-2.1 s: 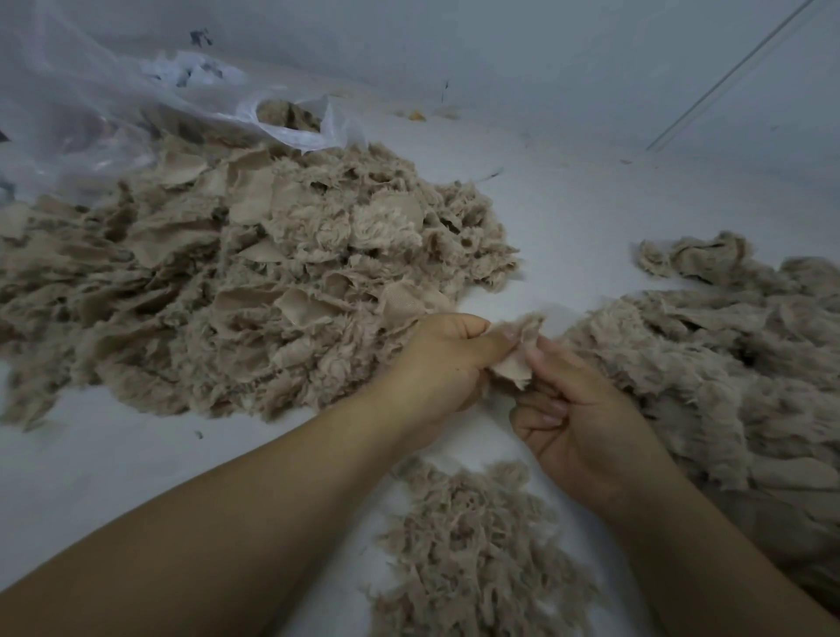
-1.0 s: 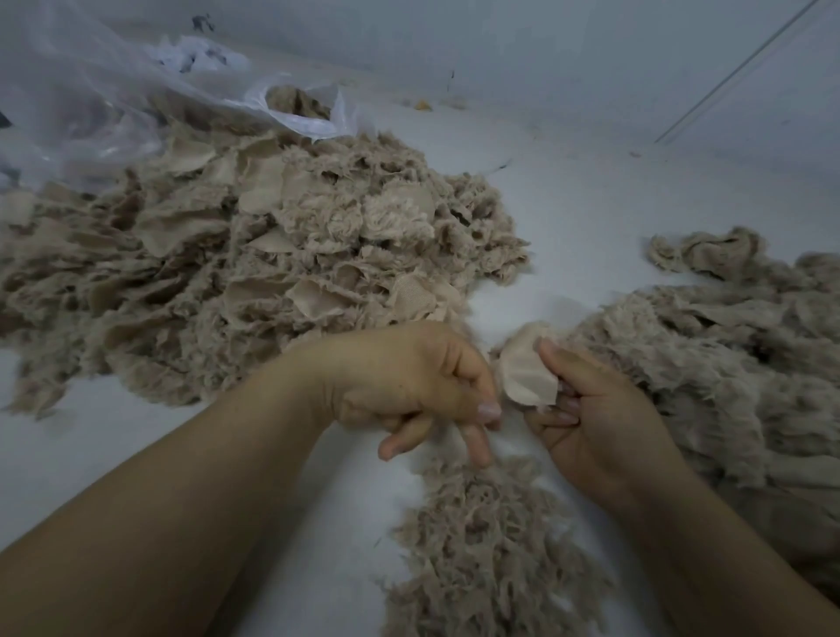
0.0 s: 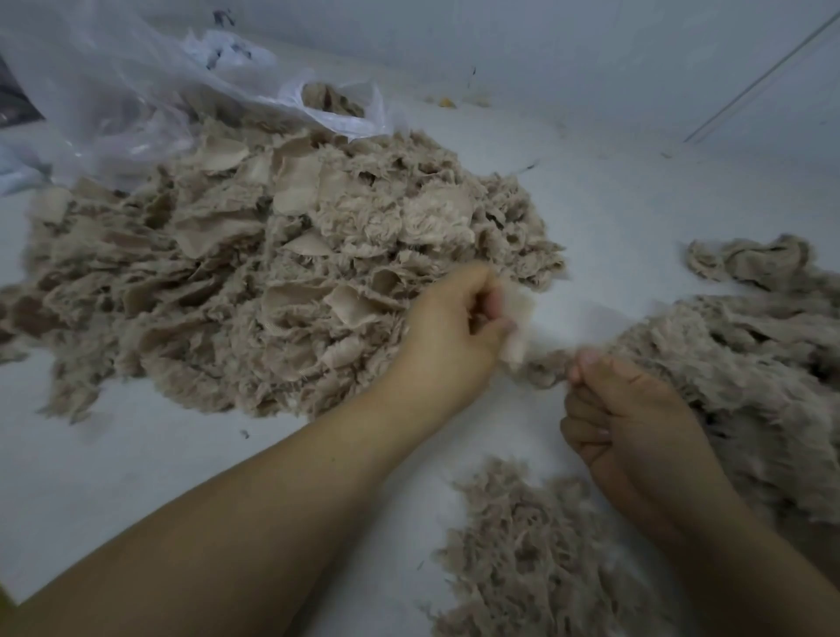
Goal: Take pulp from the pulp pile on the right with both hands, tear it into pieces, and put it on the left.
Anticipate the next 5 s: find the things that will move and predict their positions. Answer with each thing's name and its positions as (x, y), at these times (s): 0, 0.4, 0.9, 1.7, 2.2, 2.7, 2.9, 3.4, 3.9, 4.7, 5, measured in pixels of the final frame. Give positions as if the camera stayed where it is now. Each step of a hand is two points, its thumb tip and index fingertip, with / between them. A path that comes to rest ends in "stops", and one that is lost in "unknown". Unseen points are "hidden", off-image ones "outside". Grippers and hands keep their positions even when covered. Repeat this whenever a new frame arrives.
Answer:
beige pulp piece: (514, 322) (493, 312) (466, 300) (466, 300) (466, 300) (466, 300) (466, 300) (466, 300) (466, 300) hidden hidden
beige pulp piece: (547, 368) (568, 364) (558, 364) (550, 357) (548, 356) (555, 346) (567, 351) (557, 393) (554, 384) (553, 361) (513, 342)
left hand: (496, 324)/(488, 320) (493, 356)/(506, 344) (531, 346)/(528, 359) (528, 335)/(519, 348) (528, 322)/(531, 362) (537, 333)/(533, 341) (558, 363)/(553, 359) (567, 370)/(563, 349) (544, 348)/(534, 353) (519, 335)/(540, 333) (454, 338)/(462, 339)
right hand: (582, 351)/(566, 379) (610, 349)/(600, 368) (583, 349)/(568, 355) (570, 354)/(555, 363) (566, 359)/(569, 370) (578, 336)/(567, 361) (574, 340)/(549, 364) (563, 360)/(570, 374) (574, 356)/(569, 376) (580, 352)/(577, 372) (602, 350)/(589, 373)

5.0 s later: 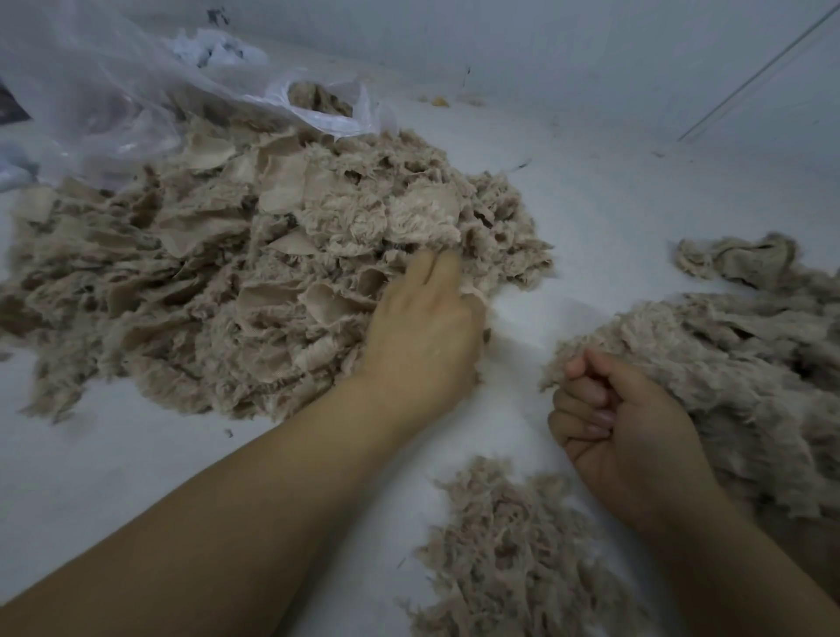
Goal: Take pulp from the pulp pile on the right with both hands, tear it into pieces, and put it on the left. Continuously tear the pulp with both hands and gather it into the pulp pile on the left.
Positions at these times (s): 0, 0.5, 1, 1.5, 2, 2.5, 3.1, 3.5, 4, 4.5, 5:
beige pulp piece: (493, 340) (433, 311) (433, 311) (433, 311) (433, 311) hidden hidden hidden hidden hidden hidden
beige pulp piece: (564, 361) (579, 356) (541, 357) (533, 348) (541, 343) (521, 341) (522, 352) (525, 343) (521, 347) (521, 369) (539, 384)
left hand: (439, 337)/(446, 338) (538, 385)/(548, 392) (479, 338)/(491, 347) (500, 330)/(492, 332) (552, 361)/(530, 345) (513, 317)/(520, 325) (485, 310)/(497, 315) (504, 310)/(513, 325) (556, 362)/(526, 332) (524, 326)/(520, 358) (514, 341)/(519, 360)
right hand: (584, 349)/(572, 371) (598, 342)/(588, 349) (597, 351)/(609, 366) (572, 349)/(588, 369) (556, 353)/(544, 357) (559, 356)/(573, 369) (559, 352)/(553, 371) (543, 354)/(531, 363) (546, 364)/(542, 376) (557, 342)/(566, 370) (547, 358)/(541, 383)

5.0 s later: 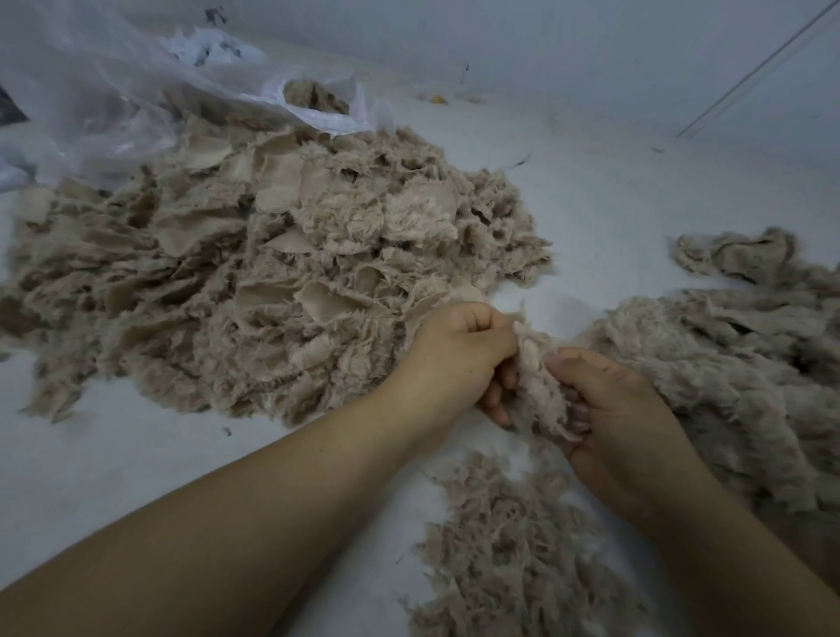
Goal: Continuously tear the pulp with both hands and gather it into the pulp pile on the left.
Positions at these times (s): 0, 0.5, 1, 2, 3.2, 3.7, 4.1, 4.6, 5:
beige pulp piece: (537, 381) (537, 386) (526, 378) (545, 364) (555, 369) (545, 383) (531, 367) (489, 314) (394, 293)
beige pulp piece: hidden hidden hidden hidden hidden hidden hidden (520, 373) (540, 358)
left hand: (512, 338)/(517, 356) (532, 347)/(519, 362) (507, 311)/(518, 335) (527, 356)/(507, 380) (513, 419)/(496, 441) (529, 340)/(515, 375) (497, 263)/(467, 318) (471, 285)/(468, 310) (522, 361)/(509, 346)
right hand: (545, 354)/(538, 379) (542, 338)/(520, 384) (538, 358)/(520, 381) (558, 348)/(574, 378) (556, 350)/(558, 370) (550, 345)/(502, 369) (562, 344)/(573, 382) (573, 352)/(550, 367) (567, 350)/(549, 374)

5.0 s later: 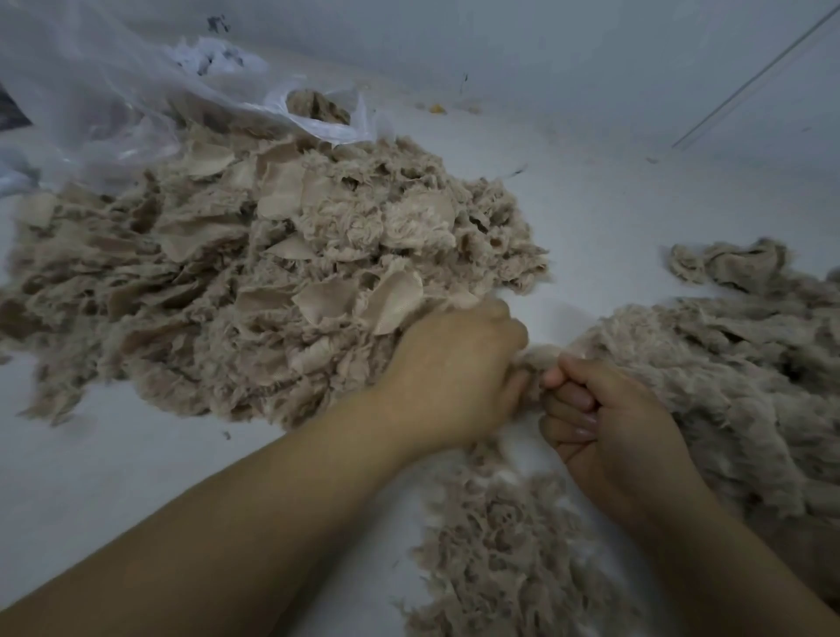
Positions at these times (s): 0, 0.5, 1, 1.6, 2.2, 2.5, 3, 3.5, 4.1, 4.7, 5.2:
beige pulp piece: (535, 364) (519, 359) (532, 373) (501, 330) (526, 361) (517, 385) (535, 365) (531, 358) (469, 307) (451, 301) (451, 301)
beige pulp piece: hidden hidden hidden hidden hidden hidden hidden hidden (515, 370) (533, 352) (531, 348)
left hand: (519, 367)/(506, 353) (496, 321)/(501, 338) (543, 335)/(541, 358) (478, 317)/(486, 312) (517, 340)/(504, 352) (527, 340)/(519, 357) (536, 432)/(497, 419) (518, 338)/(511, 359) (426, 335)/(440, 332) (510, 348)/(514, 354) (532, 348)/(518, 358)
right hand: (562, 356)/(545, 380) (548, 362)/(533, 362) (534, 363)/(515, 378) (573, 357)/(586, 368) (539, 357)/(522, 381) (526, 375)/(504, 389) (552, 353)/(557, 378) (559, 348)/(550, 374) (563, 348)/(551, 368) (531, 373)/(518, 351) (551, 352)/(559, 379)

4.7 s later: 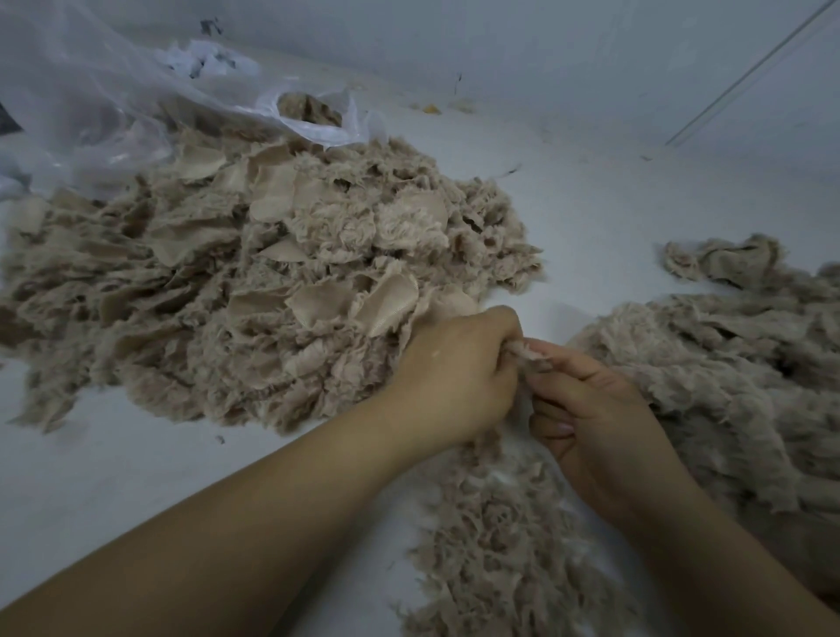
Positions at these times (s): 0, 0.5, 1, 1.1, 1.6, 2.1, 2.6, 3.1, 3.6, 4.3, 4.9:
beige pulp piece: (524, 352) (520, 348) (512, 350) (516, 359) (523, 354) (487, 327) (452, 302) stops
beige pulp piece: hidden hidden hidden hidden hidden (540, 371) (543, 373) (563, 360) (547, 338) (537, 353) (536, 374)
left hand: (504, 348)/(507, 353) (525, 348)/(512, 358) (525, 346)/(516, 358) (532, 353)/(523, 367) (498, 329)/(498, 331) (486, 351)/(486, 362) (495, 354)/(482, 358) (553, 375)/(558, 375) (518, 349)/(517, 357) (526, 360)/(528, 355) (505, 357)/(524, 354)
right hand: (525, 373)/(512, 351) (544, 351)/(552, 378) (548, 348)/(527, 353) (548, 346)/(531, 363) (551, 344)/(539, 368) (578, 351)/(570, 369) (582, 352)/(574, 368) (582, 354)/(576, 357) (563, 344)/(562, 350) (535, 368)/(549, 370) (543, 362)/(542, 372)

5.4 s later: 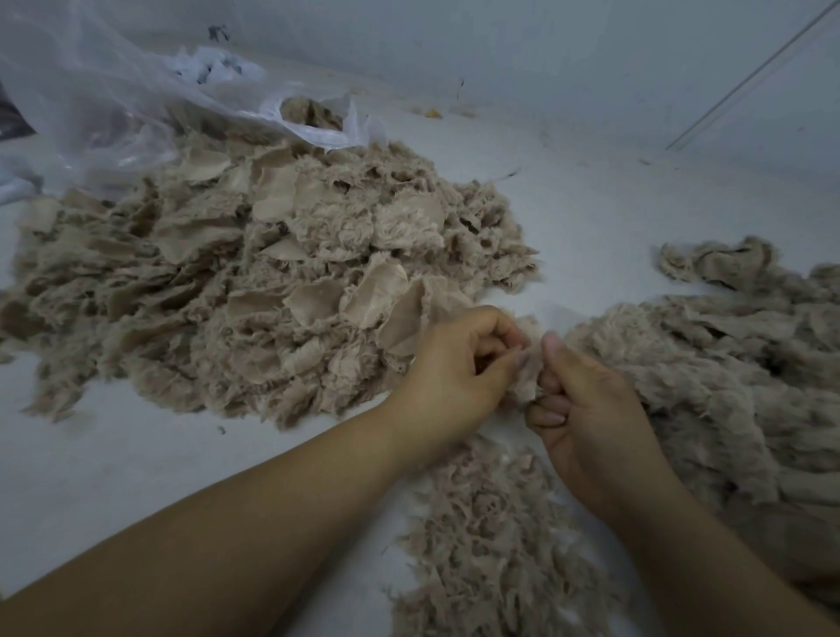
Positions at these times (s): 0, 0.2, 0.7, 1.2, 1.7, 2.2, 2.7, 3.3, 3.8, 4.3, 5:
large heap of torn beige pulp: (276, 271) (276, 271) (276, 271) (276, 271) (276, 271) (276, 271) (276, 271) (276, 271) (278, 234) (280, 232) (281, 257)
beige pulp piece: (528, 360) (526, 364) (532, 348) (519, 358) (516, 362) (505, 400) (524, 400) (446, 296) hidden hidden hidden
left hand: (517, 350)/(516, 353) (501, 346)/(511, 347) (518, 361)/(518, 365) (491, 337)/(494, 363) (506, 337)/(500, 340) (507, 335)/(512, 335) (526, 358)/(516, 374) (454, 324)/(469, 326) (368, 314)/(391, 299) (383, 322)/(411, 306) (516, 377)/(532, 367)
right hand: (541, 338)/(534, 360) (537, 346)/(551, 373) (545, 341)/(532, 362) (531, 349)/(515, 359) (549, 339)/(537, 365) (507, 371)/(506, 390) (530, 360)/(514, 376) (536, 355)/(528, 356) (533, 358)/(525, 359) (532, 356)/(522, 359) (562, 350)/(558, 357)

